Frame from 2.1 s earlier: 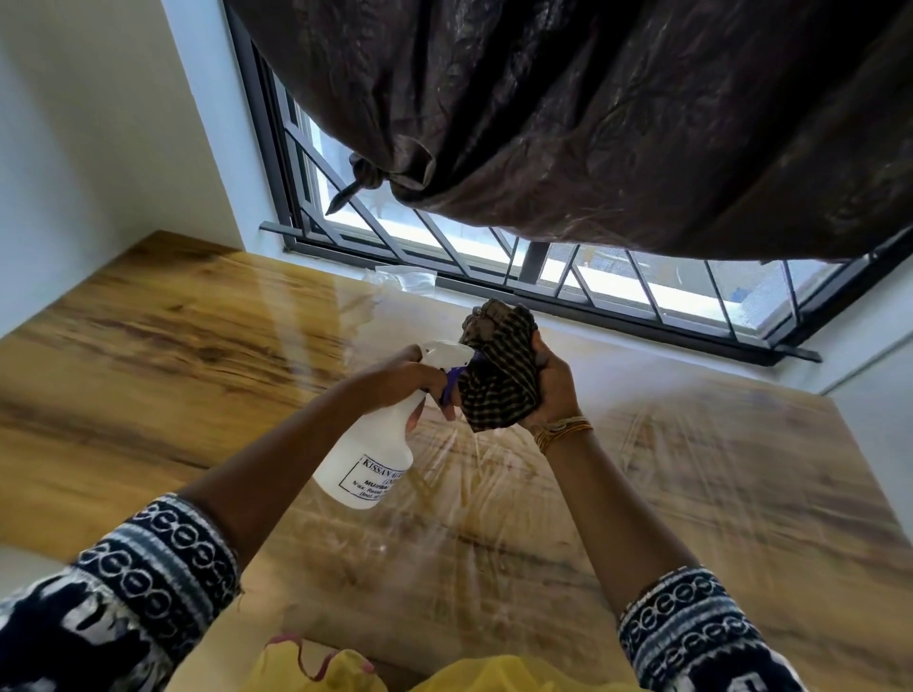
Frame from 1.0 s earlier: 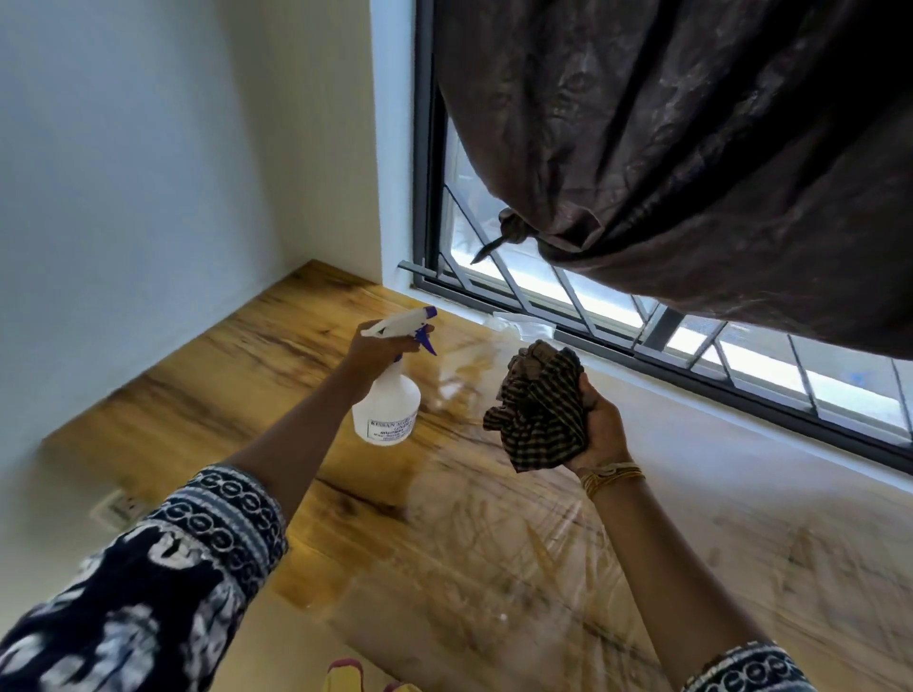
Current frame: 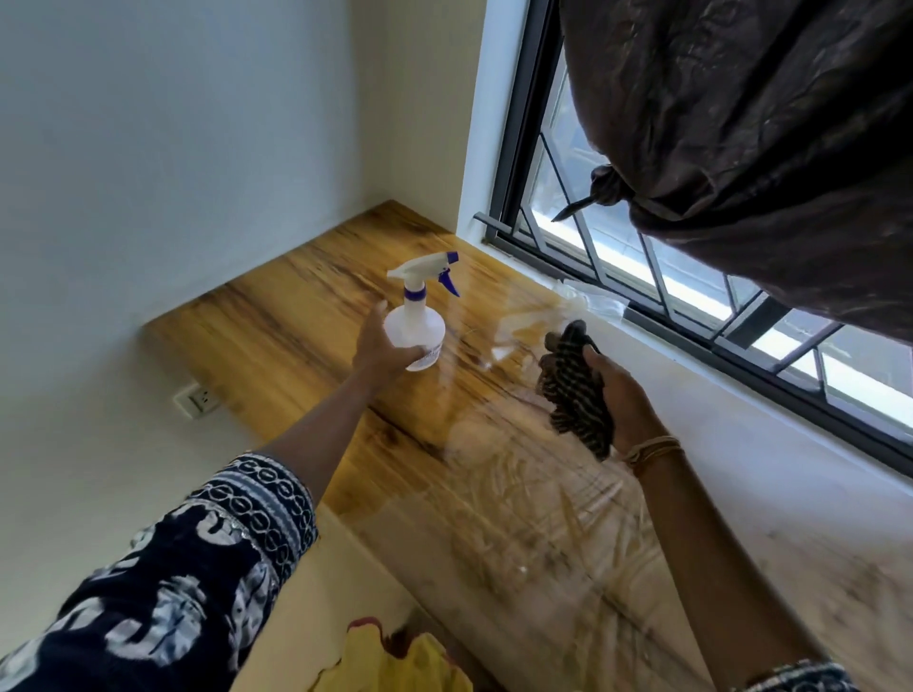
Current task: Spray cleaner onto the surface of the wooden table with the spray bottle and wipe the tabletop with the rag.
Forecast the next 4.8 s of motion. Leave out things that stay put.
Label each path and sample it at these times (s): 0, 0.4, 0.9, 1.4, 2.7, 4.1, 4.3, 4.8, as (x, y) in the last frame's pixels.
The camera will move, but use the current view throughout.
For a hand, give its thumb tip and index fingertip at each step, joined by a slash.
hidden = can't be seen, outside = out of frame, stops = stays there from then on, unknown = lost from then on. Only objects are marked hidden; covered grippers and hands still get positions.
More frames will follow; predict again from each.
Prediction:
dark checkered rag: (575, 388) (542, 440) (512, 418) (459, 481) (530, 361) (632, 360) (574, 378) (648, 362)
left hand: (428, 354)/(384, 312) (408, 430)/(408, 400) (398, 436)/(413, 408) (398, 439)/(412, 408) (481, 400)/(481, 370) stops
right hand: (579, 348)/(552, 351) (507, 436)/(501, 409) (485, 432)/(479, 398) (434, 523)/(416, 481) (498, 374)/(502, 345) (598, 339)/(627, 334) (537, 388)/(550, 363) (611, 365)/(627, 346)

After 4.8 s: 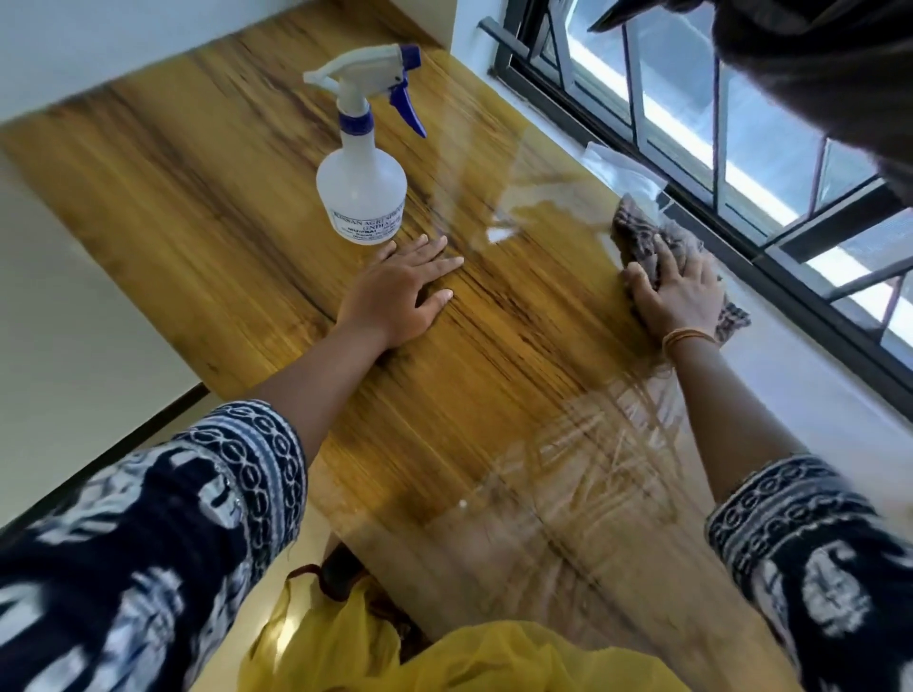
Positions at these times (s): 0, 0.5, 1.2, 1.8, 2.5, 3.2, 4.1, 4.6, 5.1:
dark checkered rag: (673, 268) (520, 366) (378, 492) (300, 471) (353, 487) (560, 416) (615, 404) (739, 332) (750, 352)
left hand: (445, 290)/(456, 253) (350, 365)/(364, 321) (269, 370)/(302, 331) (264, 371)/(301, 333) (288, 386)/(320, 348) (487, 355)/(509, 318) (548, 343)/(566, 307) stops
right hand: (625, 267)/(650, 244) (504, 411)/(494, 353) (351, 518)/(334, 458) (266, 507)/(262, 470) (307, 537)/(305, 472) (535, 454)/(535, 402) (579, 444)/(573, 391) (706, 304)/(738, 297) (722, 359)/(734, 323)

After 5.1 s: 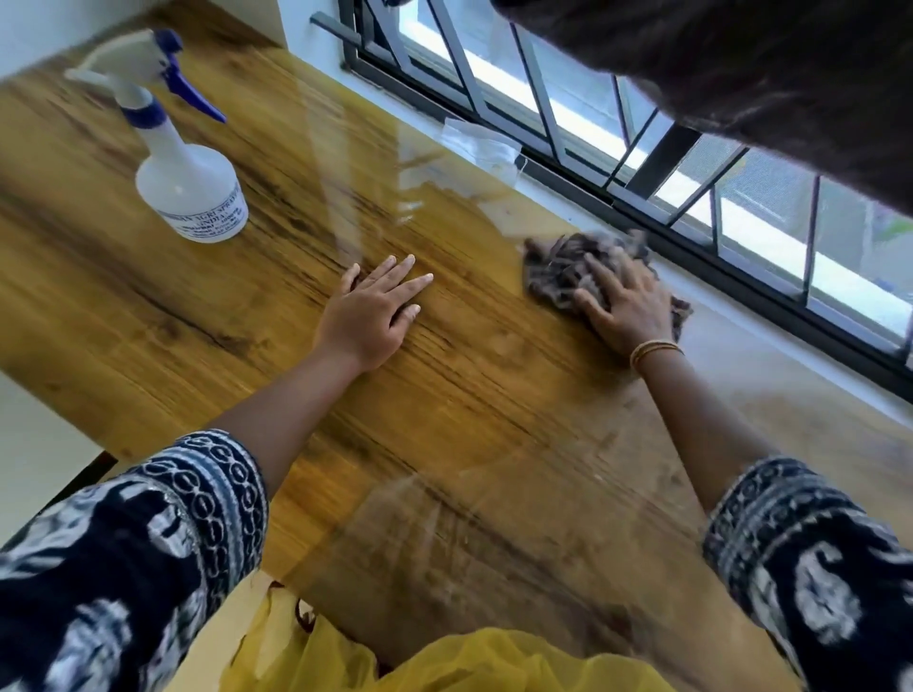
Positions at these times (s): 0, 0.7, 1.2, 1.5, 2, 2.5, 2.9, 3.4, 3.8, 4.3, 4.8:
dark checkered rag: (602, 281) (388, 542) (445, 464) (387, 548) (388, 538) (539, 433) (484, 487) (649, 321) (621, 383) (700, 323) (643, 413)
left hand: (409, 303)/(423, 272) (315, 446)/(339, 404) (312, 438)/(339, 405) (310, 437)/(339, 406) (306, 435)/(336, 404) (306, 436)/(337, 406) (384, 422)/(397, 397) (553, 374)/(555, 332) (547, 382)/(550, 339) (553, 376)/(557, 337) (545, 382)/(558, 338)
right hand: (576, 291)/(589, 259) (380, 596)/(369, 527) (401, 493)/(414, 441) (379, 580)/(381, 509) (342, 583)/(353, 515) (510, 442)/(536, 395) (447, 524)/(458, 464) (615, 327)/(637, 294) (582, 413)/(590, 364) (677, 316)/(696, 293) (645, 457)/(626, 401)

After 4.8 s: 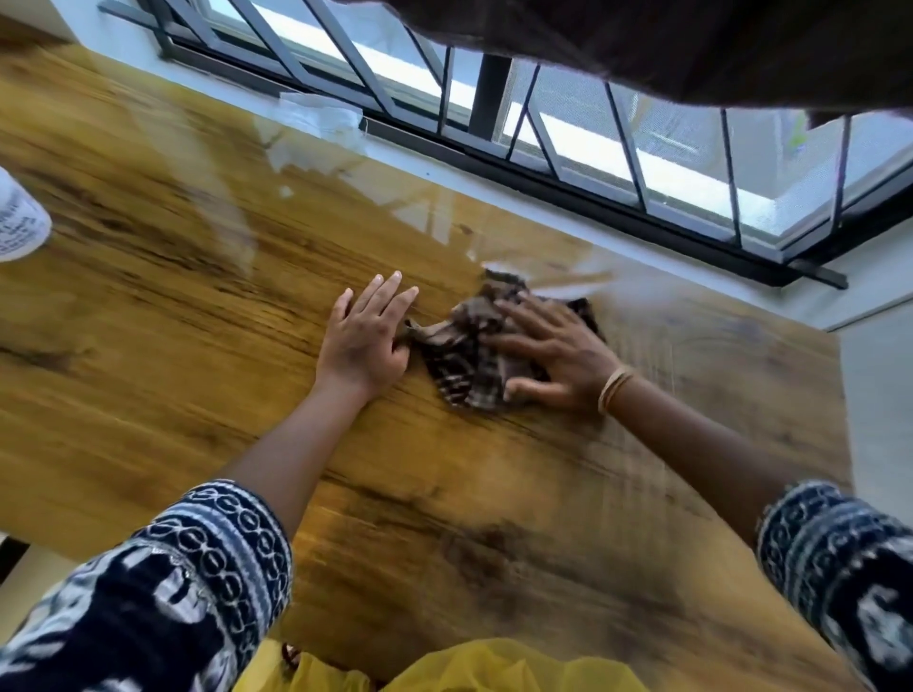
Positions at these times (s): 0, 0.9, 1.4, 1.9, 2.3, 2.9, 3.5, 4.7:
dark checkered rag: (499, 342) (489, 462) (439, 506) (546, 437) (430, 624) (491, 621) (630, 367) (633, 333)
left hand: (404, 334)/(409, 289) (406, 367)/(408, 327) (344, 491)/(351, 445) (323, 510)/(338, 472) (321, 514)/(338, 472) (327, 513)/(340, 473) (516, 420)/(518, 382) (553, 371)/(550, 329)
right hand: (505, 383)/(485, 335) (509, 467)/(485, 415) (415, 568)/(404, 501) (509, 458)/(532, 411) outside/(413, 610) (479, 682)/(472, 600) (607, 378)/(623, 347) (634, 348)/(633, 309)

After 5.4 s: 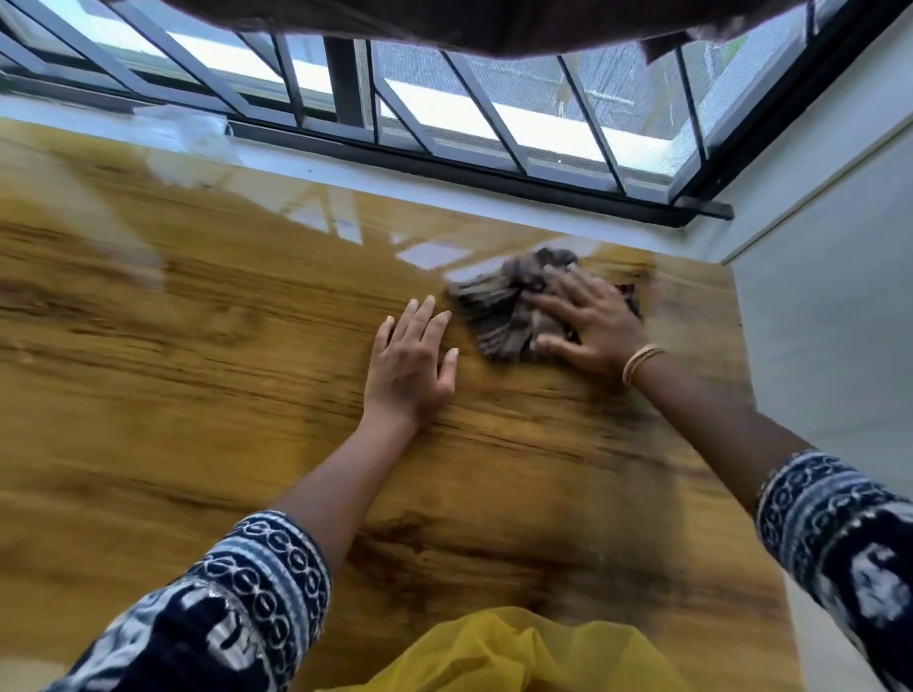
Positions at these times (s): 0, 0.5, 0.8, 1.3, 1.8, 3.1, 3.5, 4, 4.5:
dark checkered rag: (536, 304) (557, 342) (538, 432) (539, 532) (617, 525) (703, 617) (696, 610) (713, 493) (645, 381)
left hand: (449, 352)/(439, 313) (446, 350)/(442, 313) (443, 396)/(437, 361) (420, 542)/(415, 493) (424, 566)/(415, 506) (418, 569)/(414, 512) (420, 561)/(413, 513) (491, 516)/(502, 480) (563, 424)/(563, 378)
right hand: (538, 333)/(529, 290) (525, 390)/(530, 342) (527, 473)/(522, 416) (509, 595)/(511, 520) (581, 538)/(602, 485) (667, 637)/(698, 583) (626, 591)/(671, 554) (673, 487)/(715, 464) (631, 395)/(642, 355)

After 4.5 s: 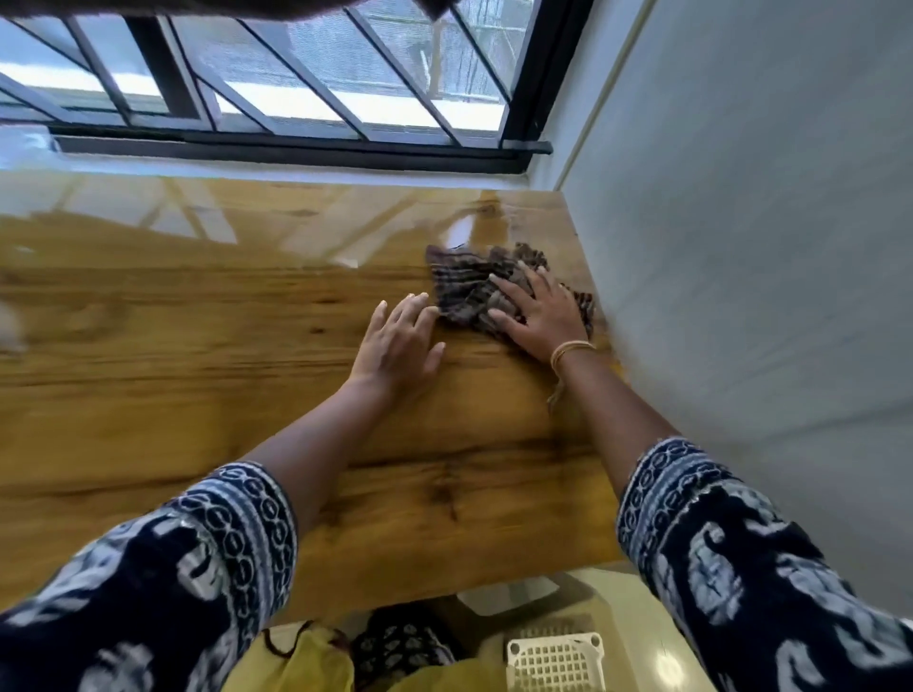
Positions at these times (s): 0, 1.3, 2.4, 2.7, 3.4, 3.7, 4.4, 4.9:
dark checkered rag: (506, 293) (465, 217) (545, 282) (544, 255) (609, 466) (615, 494) (481, 386) (331, 293)
left hand: (441, 339)/(433, 301) (442, 317)/(432, 283) (442, 317)/(432, 284) (442, 317)/(432, 284) (452, 409)/(443, 359) (422, 439)/(418, 385) (276, 392)/(277, 347) (278, 390)/(280, 344)
right hand: (496, 305)/(501, 273) (461, 239)/(460, 208) (511, 276)/(544, 273) (513, 247)/(550, 233) (572, 454)/(628, 453) (575, 483)/(638, 491) (457, 391)/(483, 352) (289, 315)/(312, 283)

